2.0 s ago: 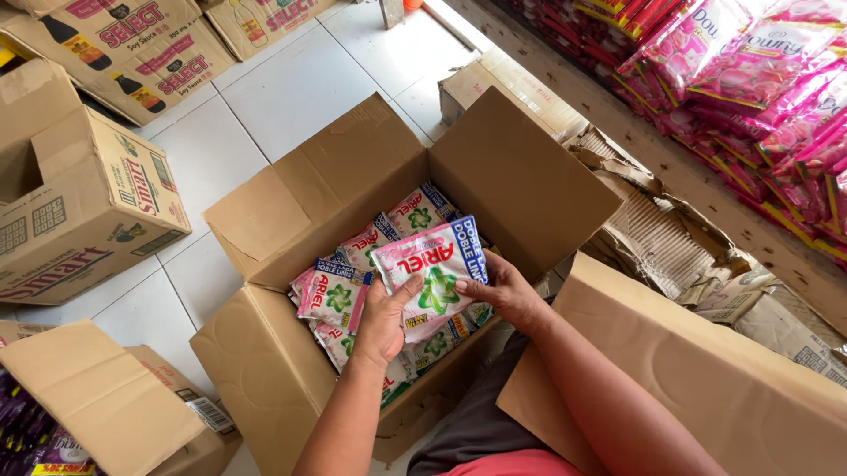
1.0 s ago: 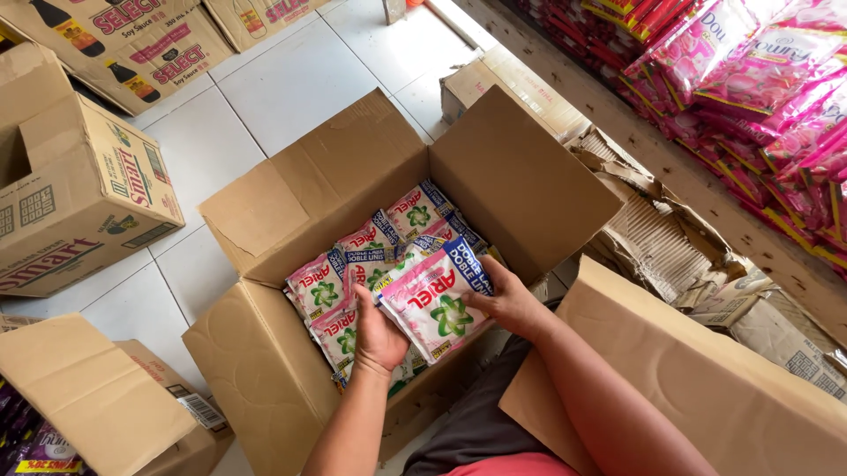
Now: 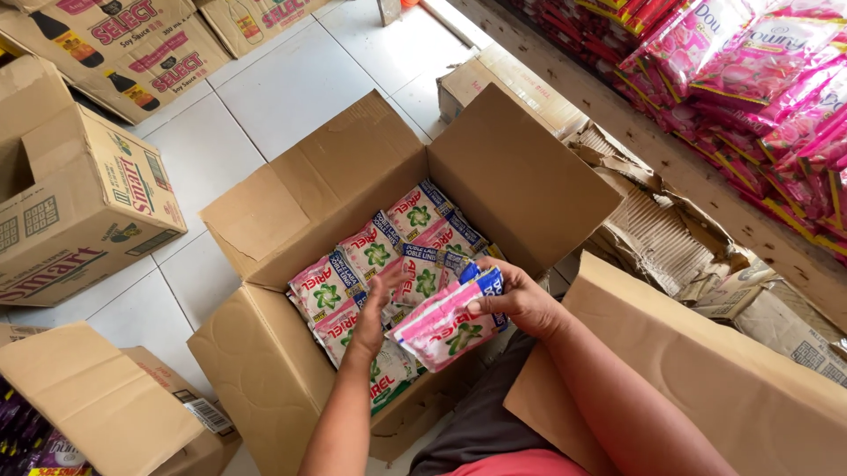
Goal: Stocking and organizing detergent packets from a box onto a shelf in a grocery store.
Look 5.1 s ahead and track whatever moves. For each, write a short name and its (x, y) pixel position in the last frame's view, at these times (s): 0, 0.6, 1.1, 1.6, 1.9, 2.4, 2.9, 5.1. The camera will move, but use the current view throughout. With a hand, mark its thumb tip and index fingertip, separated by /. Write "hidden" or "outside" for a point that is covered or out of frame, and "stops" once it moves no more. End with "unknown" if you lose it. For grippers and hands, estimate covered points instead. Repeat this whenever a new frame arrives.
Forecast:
stack of pink Ariel detergent packets: (450, 321) (455, 312) (443, 291) (455, 278) (447, 298) (443, 294) (450, 306) (457, 287)
left hand: (373, 278)/(406, 276) (432, 315)/(444, 290) (412, 270)/(431, 270) (394, 308)/(439, 314) (416, 291)/(440, 283) (417, 303)/(419, 269) (377, 284)/(411, 276) (427, 311)/(425, 263)
right hand: (471, 307)/(463, 281) (464, 283)/(465, 271) (475, 269)/(460, 276) (477, 290)/(464, 269) (470, 312)/(459, 282) (461, 295)/(466, 258) (461, 310)/(456, 268) (492, 289)/(500, 256)

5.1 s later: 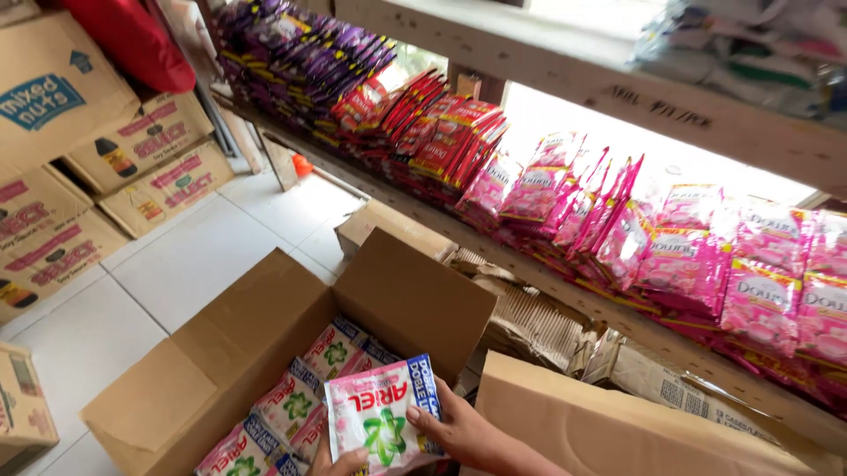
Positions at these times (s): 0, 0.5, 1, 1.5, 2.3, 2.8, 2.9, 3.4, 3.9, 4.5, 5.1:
stack of pink Ariel detergent packets: (384, 416) (465, 360) (596, 269) outside outside outside stops

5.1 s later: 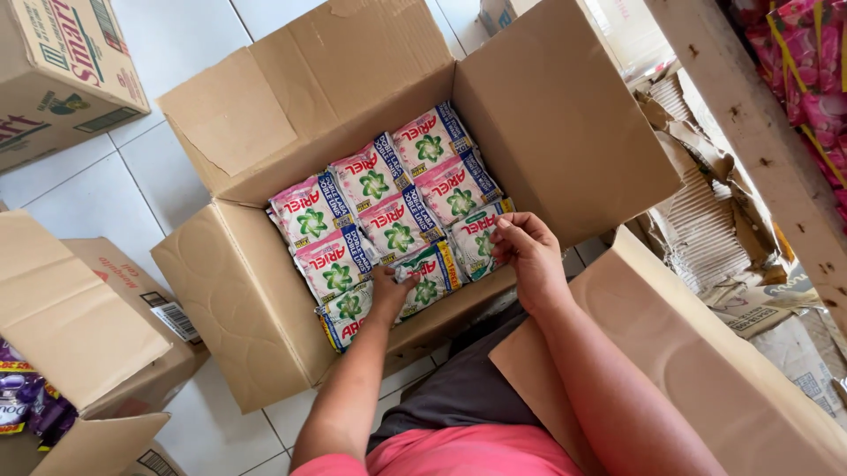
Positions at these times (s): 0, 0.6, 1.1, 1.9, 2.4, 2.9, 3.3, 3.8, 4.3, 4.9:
stack of green and white Ariel detergent packets: (425, 279) (429, 273) (456, 251) (497, 255) (656, 276) outside hidden hidden hidden hidden
left hand: (416, 278)/(398, 271) (408, 275)/(405, 257) (440, 239)/(432, 236) (448, 233)/(458, 228) (626, 302)/(603, 243) outside unknown
right hand: (504, 222)/(500, 224) (487, 229)/(489, 224) (473, 259)/(470, 234) (560, 262)/(545, 230) (761, 306)/(713, 284) outside unknown

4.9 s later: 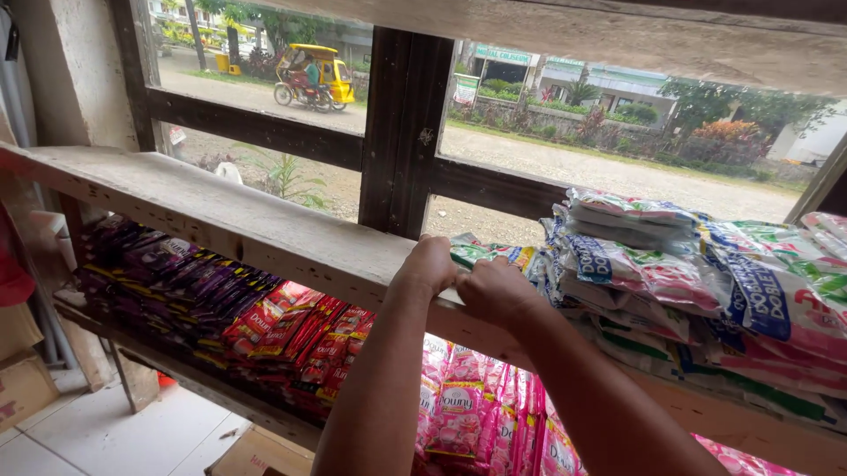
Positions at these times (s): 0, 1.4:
left hand: (445, 271)/(444, 254) outside
right hand: (469, 293)/(474, 296) outside

